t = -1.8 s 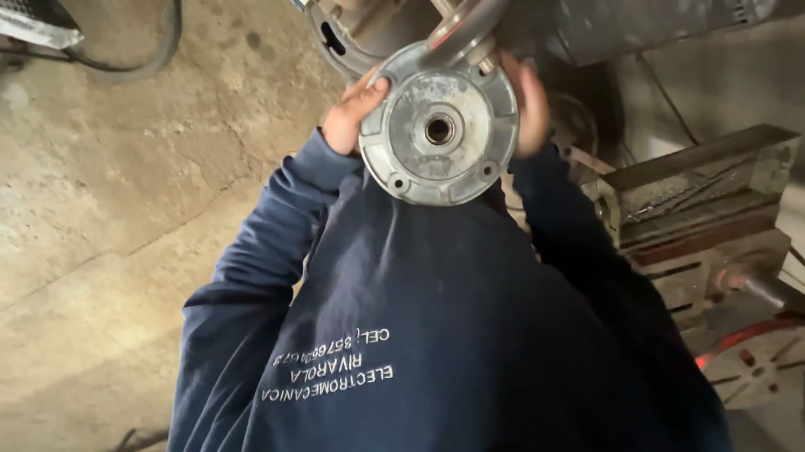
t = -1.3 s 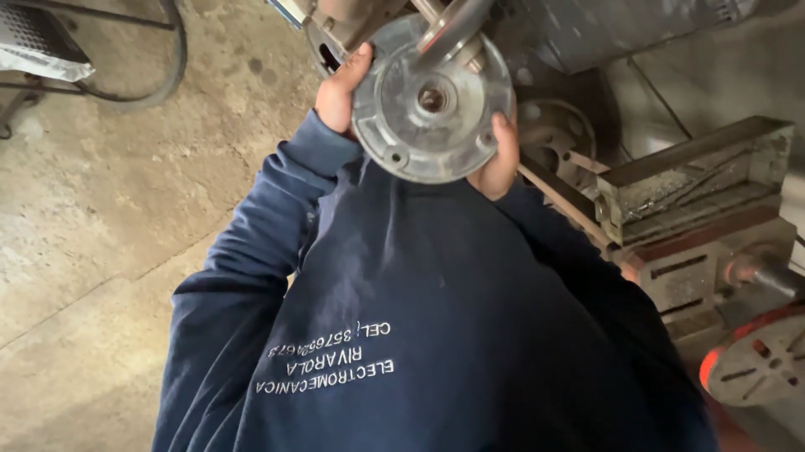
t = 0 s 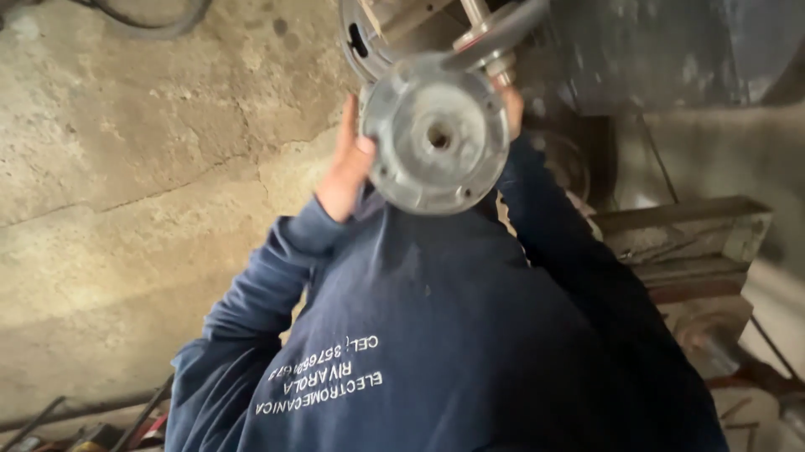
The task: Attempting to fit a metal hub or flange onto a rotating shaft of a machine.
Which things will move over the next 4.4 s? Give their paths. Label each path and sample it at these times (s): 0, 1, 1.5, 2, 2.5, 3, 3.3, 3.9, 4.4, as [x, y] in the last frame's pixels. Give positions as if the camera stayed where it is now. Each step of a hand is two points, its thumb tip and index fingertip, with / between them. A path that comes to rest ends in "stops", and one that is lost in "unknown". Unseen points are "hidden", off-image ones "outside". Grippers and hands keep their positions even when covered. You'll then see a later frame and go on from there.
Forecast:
round gray metal flange: [435, 134] [423, 101] [390, 119] [402, 137] [347, 130] [336, 110] [345, 111] [348, 97] [346, 103]
left hand: [365, 136]/[351, 96] [359, 63]/[377, 22] [351, 145]/[332, 81] [384, 175]/[356, 125] [319, 168]/[307, 123] [310, 160]/[295, 107] [320, 154]/[306, 103] [343, 126]/[330, 79] [353, 136]/[334, 90]
right hand: [544, 51]/[488, 29] [506, 120]/[477, 89] [452, 92]/[420, 85] [450, 102]/[446, 82] [386, 121]/[390, 93] [383, 106]/[380, 90] [380, 105]/[380, 85] [373, 98]/[349, 83] [372, 140]/[359, 103]

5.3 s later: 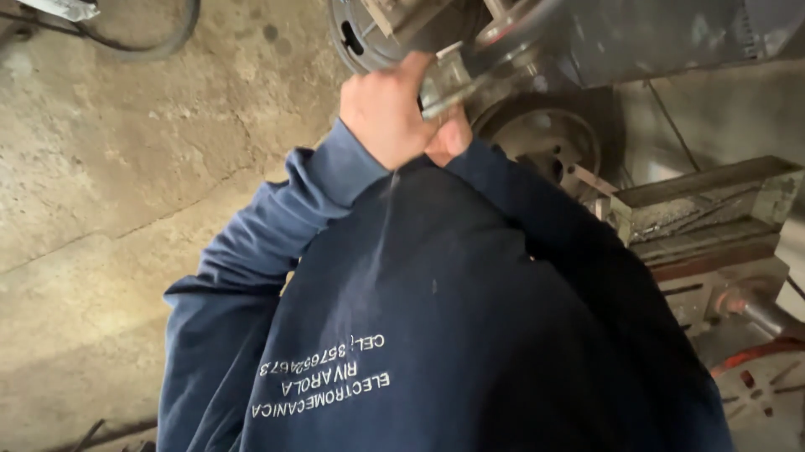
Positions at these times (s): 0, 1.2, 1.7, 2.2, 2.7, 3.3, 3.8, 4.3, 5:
round gray metal flange: [436, 85] [426, 130] [402, 136] [421, 131] [428, 116] [441, 118] [426, 131] [414, 133] [438, 100]
left hand: [449, 108]/[430, 71] [426, 175]/[417, 117] [378, 181]/[371, 130] [403, 184]/[396, 127] [431, 151]/[427, 102] [443, 154]/[447, 101] [414, 164]/[417, 120] [408, 180]/[407, 119] [456, 136]/[460, 88]
right hand: [431, 99]/[408, 83] [424, 128]/[408, 102] [415, 139]/[450, 75] [457, 140]/[437, 77] [433, 122]/[435, 98] [420, 124]/[413, 103] [477, 88]/[447, 81] [458, 104]/[453, 89] [454, 90]/[439, 76]

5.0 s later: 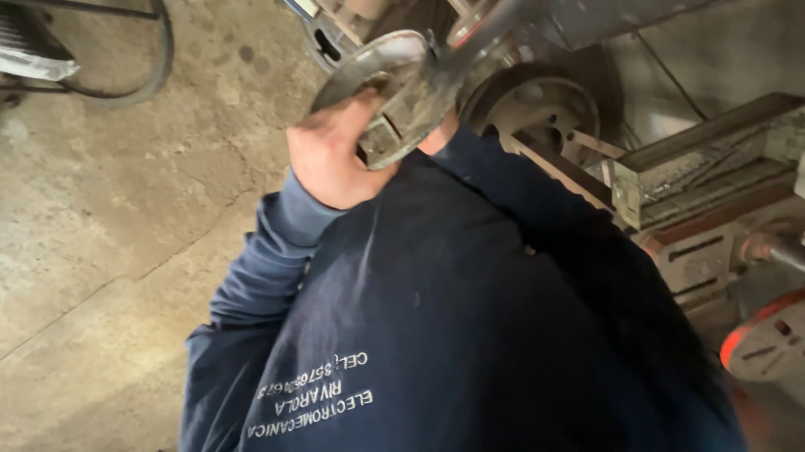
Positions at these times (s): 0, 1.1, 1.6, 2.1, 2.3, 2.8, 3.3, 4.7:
round gray metal flange: [384, 98] [388, 88] [370, 94] [361, 153] [355, 132] [371, 110] [377, 102] [363, 118]
left hand: [396, 137]/[384, 88] [376, 114]/[360, 82] [390, 128]/[359, 101] [343, 189]/[326, 153] [347, 169]/[327, 132] [369, 133]/[345, 98] [386, 122]/[325, 35] [352, 153]/[327, 111]
right hand: [409, 80]/[392, 69] [367, 111]/[347, 101] [350, 131]/[337, 111] [411, 98]/[367, 88] [375, 107]/[355, 76] [381, 90]/[359, 91] [392, 158]/[354, 110] [391, 112]/[377, 89]

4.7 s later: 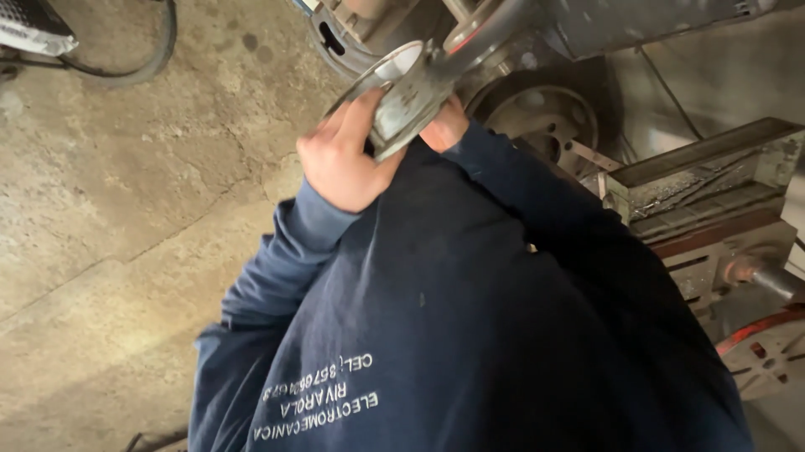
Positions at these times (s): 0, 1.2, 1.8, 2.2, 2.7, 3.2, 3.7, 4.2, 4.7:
round gray metal flange: [400, 100] [437, 62] [437, 81] [433, 80] [419, 84] [433, 69] [440, 110] [439, 95] [433, 74]
left hand: [398, 132]/[381, 86] [438, 82]/[429, 23] [454, 117]/[426, 3] [447, 100]/outside [422, 104]/[378, 2] [437, 93]/outside [434, 159]/[422, 60] [443, 124]/[421, 79] [446, 95]/[424, 50]
right hand: [421, 98]/[407, 74] [426, 73]/[397, 65] [410, 97]/[384, 94] [415, 92]/[390, 84] [411, 84]/[390, 66] [435, 77]/[401, 77] [465, 81]/[455, 65] [445, 86]/[447, 50] [451, 72]/[441, 58]

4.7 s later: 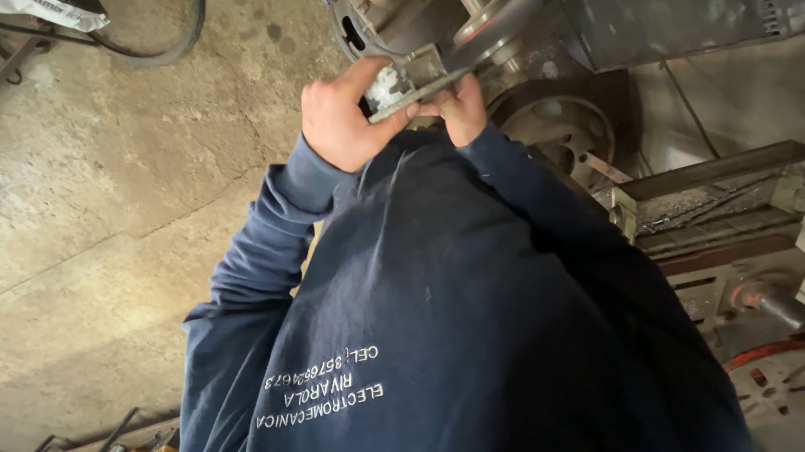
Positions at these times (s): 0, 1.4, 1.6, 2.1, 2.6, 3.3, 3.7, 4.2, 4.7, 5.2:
round gray metal flange: [410, 83] [425, 91] [427, 92] [429, 95] [431, 91] [434, 69] [431, 82] [375, 112] [401, 125] [397, 98]
left hand: [413, 108]/[393, 60] [421, 123]/[402, 72] [424, 127]/[410, 77] [417, 134]/[405, 83] [428, 115]/[411, 71] [439, 86]/[416, 53] [423, 111]/[406, 61] [374, 153]/[366, 112] [371, 173]/[353, 110] [385, 135]/[361, 90]
right hand: [434, 81]/[426, 66] [440, 65]/[426, 39] [448, 73]/[433, 44] [445, 78]/[429, 57] [426, 91]/[414, 74] [439, 80]/[427, 63] [428, 78]/[412, 56] [405, 122]/[415, 56] [470, 77]/[431, 59] [447, 97]/[426, 102]

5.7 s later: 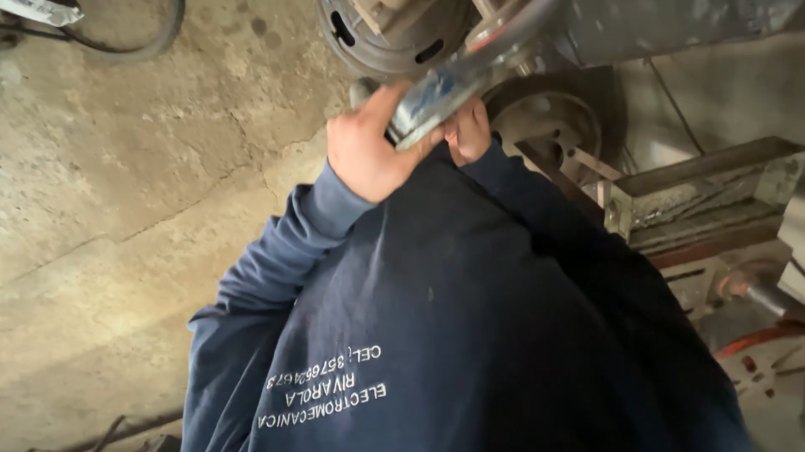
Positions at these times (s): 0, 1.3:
round gray metal flange: [434, 100] [374, 143]
left hand: [439, 134]/[415, 88] [299, 98]/[357, 92]
right hand: [466, 99]/[438, 91] [401, 186]/[422, 147]

